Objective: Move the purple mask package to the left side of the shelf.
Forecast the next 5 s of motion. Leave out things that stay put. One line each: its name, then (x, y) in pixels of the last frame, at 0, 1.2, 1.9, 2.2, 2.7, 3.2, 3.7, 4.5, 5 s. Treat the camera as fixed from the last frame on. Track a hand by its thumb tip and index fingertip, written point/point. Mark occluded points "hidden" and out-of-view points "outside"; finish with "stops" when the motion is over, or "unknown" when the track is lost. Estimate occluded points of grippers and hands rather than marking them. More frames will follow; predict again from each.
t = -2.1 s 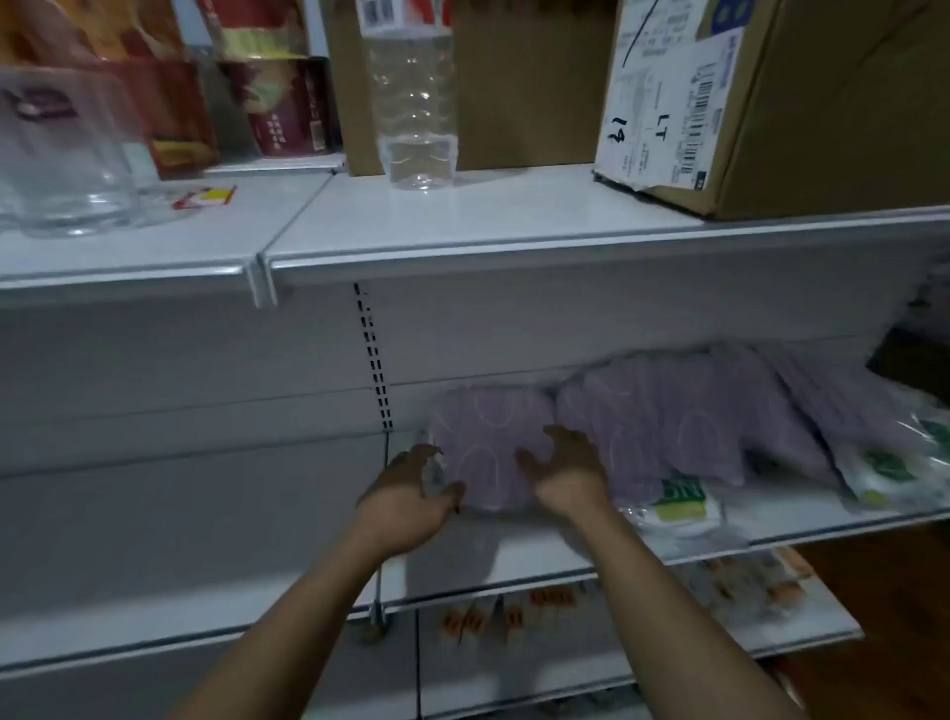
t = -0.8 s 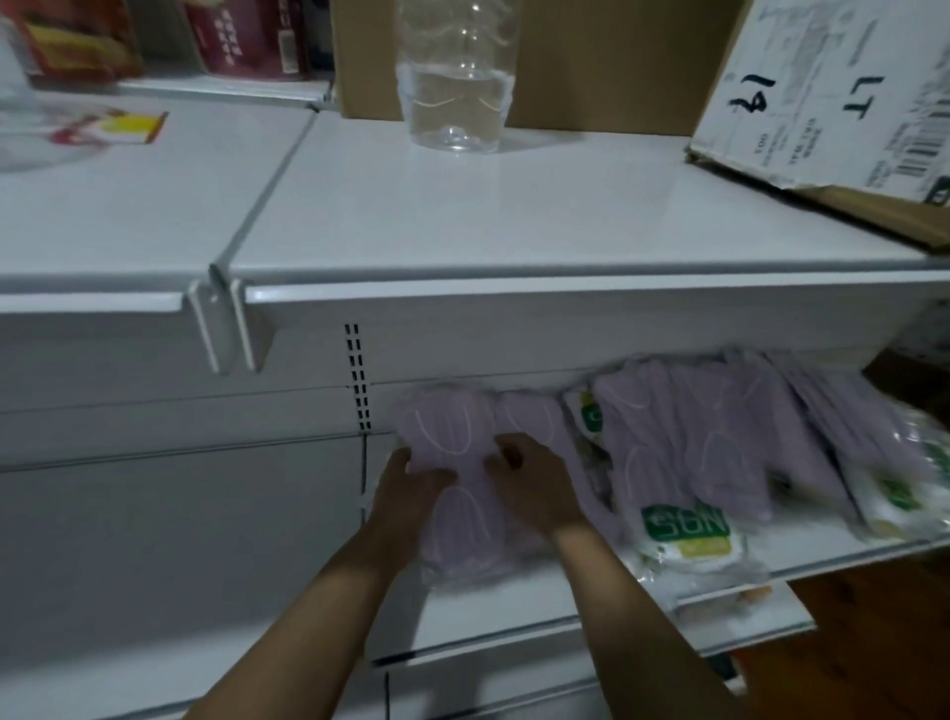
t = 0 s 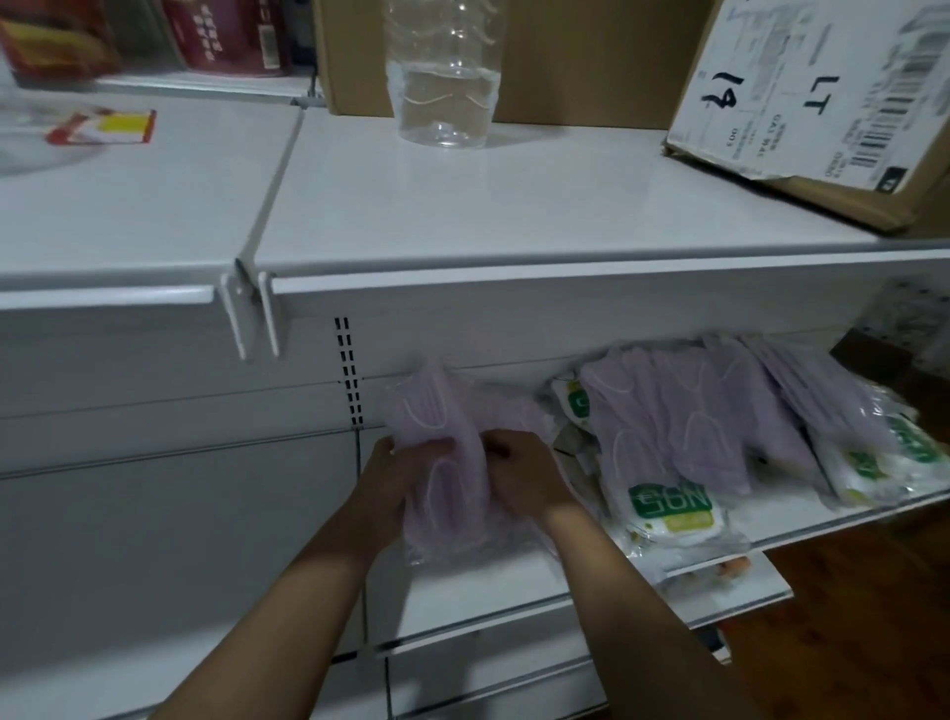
stack of purple mask packages: (448, 463) (468, 470) (459, 477) (461, 477) (463, 489) (469, 496) (473, 496) (389, 482) (232, 434)
left hand: (456, 448)/(455, 444) (441, 480)/(424, 465) (423, 443)/(443, 443) (450, 484)/(436, 458) (456, 480)/(452, 451) (457, 482)/(457, 461) (477, 480)/(472, 465) (367, 469)/(365, 443) (233, 481)/(175, 430)
right hand: (486, 453)/(465, 455) (540, 410)/(529, 373) (486, 471)/(490, 452) (492, 457)/(508, 432) (492, 456)/(496, 418) (514, 461)/(534, 438) (497, 467)/(501, 444) (407, 441)/(408, 432) (264, 473)/(284, 397)

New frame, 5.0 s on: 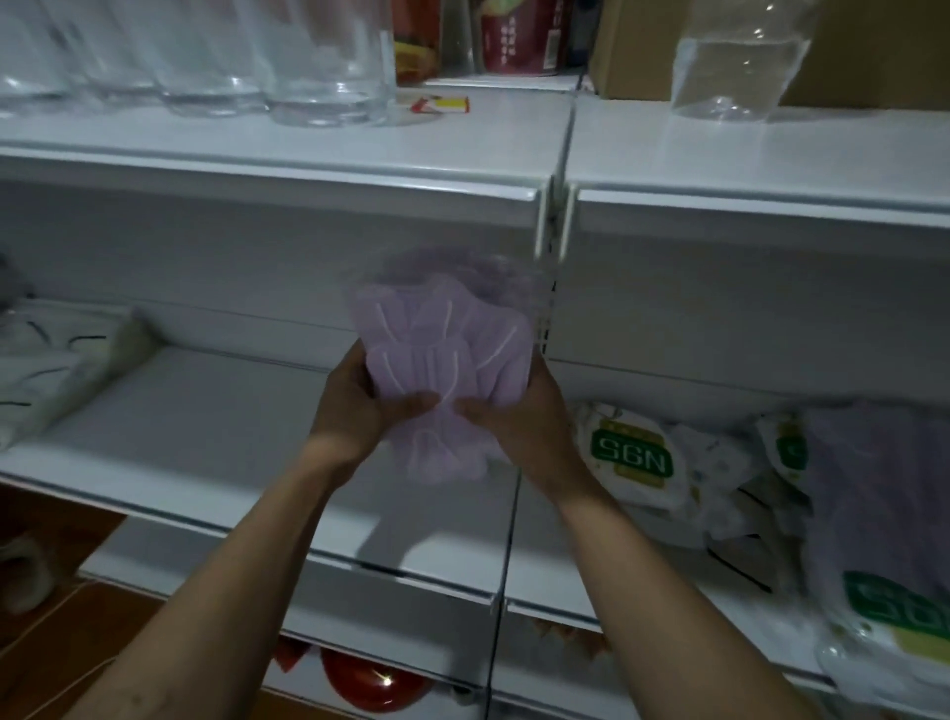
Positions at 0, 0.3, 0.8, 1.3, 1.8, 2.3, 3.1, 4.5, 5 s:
stack of purple mask packages: (445, 368) (400, 416) (384, 402) (351, 387) (351, 404) (375, 438) (371, 438) (384, 448) (388, 424)
left hand: (438, 405)/(409, 352) (412, 450)/(392, 425) (396, 429)/(390, 392) (366, 380)/(377, 364) (338, 395)/(342, 384) (336, 483)/(317, 429) (326, 415)/(315, 417) (317, 407)/(320, 424) (355, 426)/(332, 398)
right hand: (460, 408)/(488, 351) (410, 449)/(433, 416) (384, 438)/(422, 403) (385, 417)/(419, 381) (386, 426)/(419, 404) (427, 475)/(451, 424) (426, 413)/(460, 415) (426, 420)/(453, 408) (420, 425)/(449, 417)

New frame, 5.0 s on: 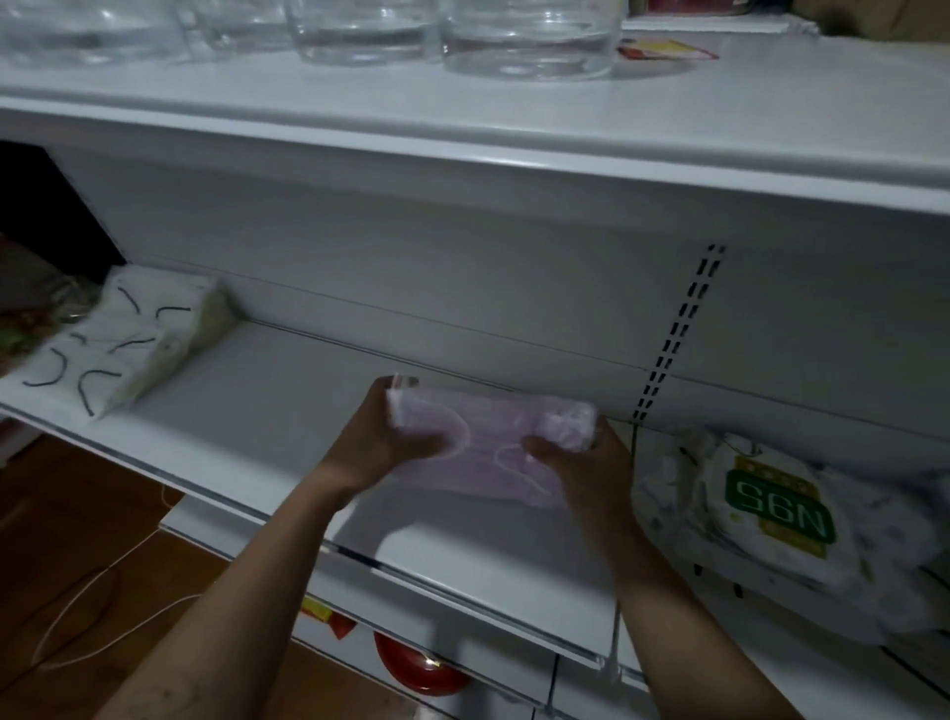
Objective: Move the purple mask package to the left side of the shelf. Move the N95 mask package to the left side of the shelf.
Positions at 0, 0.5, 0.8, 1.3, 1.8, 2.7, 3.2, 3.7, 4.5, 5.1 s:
stack of purple mask packages: (490, 442) (360, 417) (308, 372) (314, 358) (313, 349) (316, 349) (325, 353) (334, 350) stops
left hand: (451, 439)/(421, 400) (295, 415)/(271, 390) (234, 359)/(227, 335) (234, 338)/(227, 312) (235, 328)/(235, 319) (249, 336)/(229, 322) (262, 338)/(252, 330) (270, 369)/(260, 337) (703, 585)/(693, 525) (769, 497)/(725, 437)
right hand: (521, 444)/(552, 435) (365, 395)/(400, 402) (325, 384)/(332, 382) (321, 375)/(333, 372) (303, 346)/(343, 348) (317, 350)/(373, 342) (323, 348)/(382, 342) (368, 407)/(434, 393) (808, 673)/(871, 658) (853, 548)/(879, 528)

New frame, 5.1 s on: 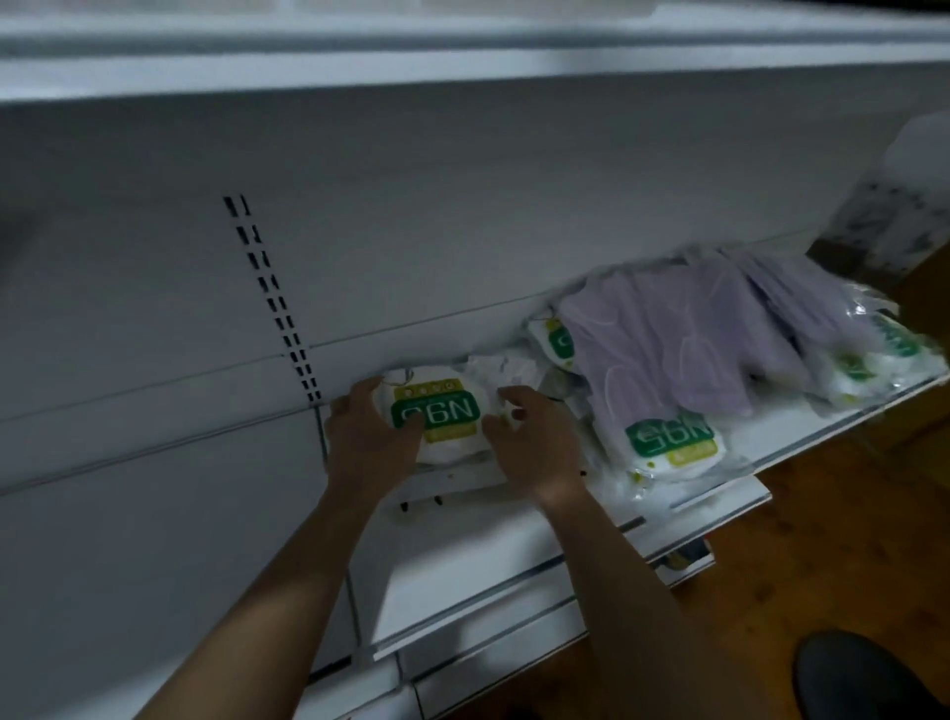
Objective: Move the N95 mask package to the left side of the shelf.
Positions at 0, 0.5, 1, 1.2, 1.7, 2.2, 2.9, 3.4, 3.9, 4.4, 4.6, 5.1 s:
bunch of N95 mask packages: (436, 414) (436, 412) (391, 454) (421, 436) (506, 372) (498, 400) (501, 455) (416, 426) (411, 434) (415, 428) (394, 426) (409, 423)
left hand: (424, 410)/(380, 377) (418, 390)/(363, 391) (367, 444)/(369, 462) (412, 413)/(402, 436) (495, 384)/(506, 374) (487, 409)/(491, 402) (500, 434)/(502, 441) (406, 428)/(413, 414) (397, 423)/(399, 418) (397, 418)/(396, 408) (371, 422)/(384, 420) (359, 414)/(373, 422)
right hand: (486, 414)/(499, 387) (480, 411)/(477, 388) (414, 415)/(399, 386) (436, 393)/(422, 369) (611, 366)/(653, 340) (605, 457)/(730, 414) (492, 506)/(520, 441) (557, 394)/(563, 384) (564, 373)/(572, 351) (471, 318)/(467, 324) (401, 416)/(407, 416) (408, 411)/(429, 352)

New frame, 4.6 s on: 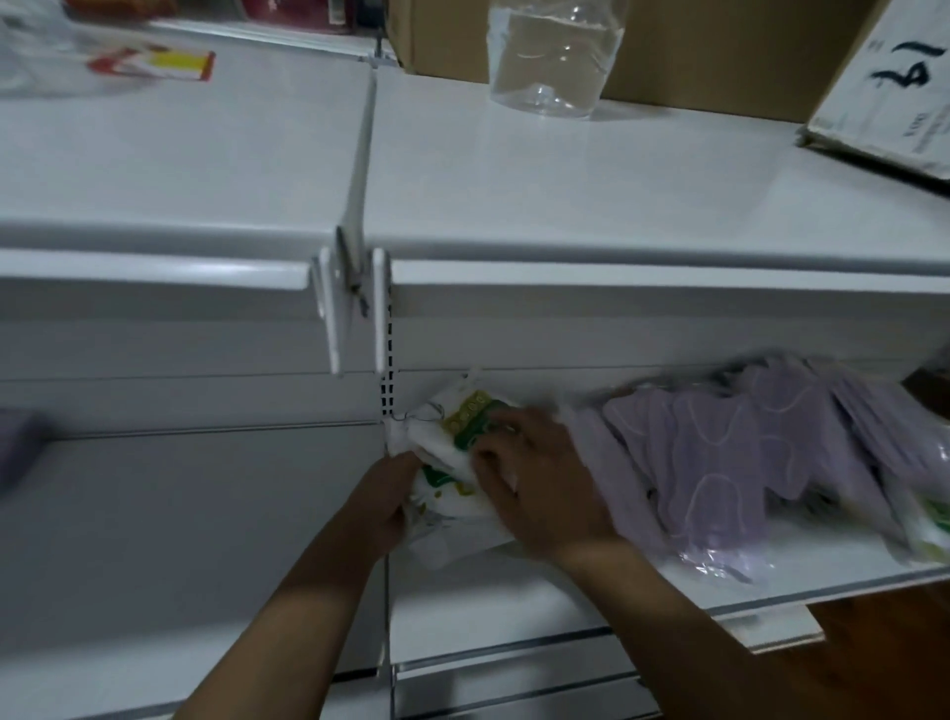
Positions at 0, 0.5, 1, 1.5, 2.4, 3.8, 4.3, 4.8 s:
bunch of N95 mask packages: (457, 460) (469, 462) (466, 450) (481, 462) (467, 554) (362, 566) (329, 583) (274, 613)
left hand: (439, 452)/(451, 453) (433, 442)/(438, 452) (407, 430)/(410, 446) (394, 440)/(413, 437) (391, 451)/(449, 482) (348, 626)/(330, 546) (329, 654)/(307, 569) (288, 685)/(253, 587)
right hand: (475, 455)/(478, 455) (478, 451)/(504, 400) (471, 430)/(471, 427) (579, 404)/(552, 403) (482, 497)/(399, 441) (379, 639)/(402, 527) (344, 664)/(380, 551) (385, 645)/(431, 455)

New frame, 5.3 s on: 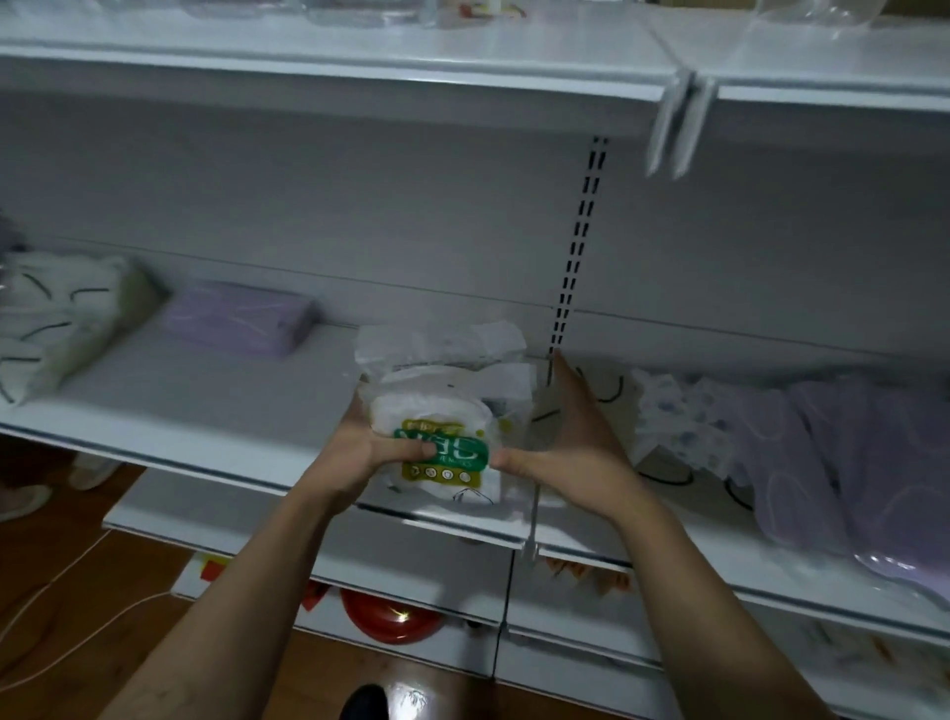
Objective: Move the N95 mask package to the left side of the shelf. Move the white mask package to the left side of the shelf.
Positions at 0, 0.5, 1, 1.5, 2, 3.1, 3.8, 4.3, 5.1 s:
bunch of N95 mask packages: (442, 434) (384, 409) (280, 382) (145, 369) (174, 377) (229, 381) stops
white mask package with black ear loops: (597, 404) (597, 404) (597, 404) (597, 404) (597, 404) (597, 404) (564, 435) (573, 424) (471, 395)
left hand: (440, 459)/(419, 407) (345, 440)/(353, 391) (245, 349)/(258, 364) (60, 343)/(102, 347) (126, 332)/(129, 356) (525, 389)/(515, 375) (559, 411)/(548, 424) (572, 410)/(572, 401) (398, 389)/(391, 377)
right hand: (482, 462)/(549, 351) (373, 460)/(411, 382) (261, 379)/(308, 377) (138, 354)/(204, 373) (161, 349)/(239, 360) (578, 434)/(595, 420) (606, 445)/(610, 460) (591, 436)/(601, 449) (511, 423)/(521, 421)

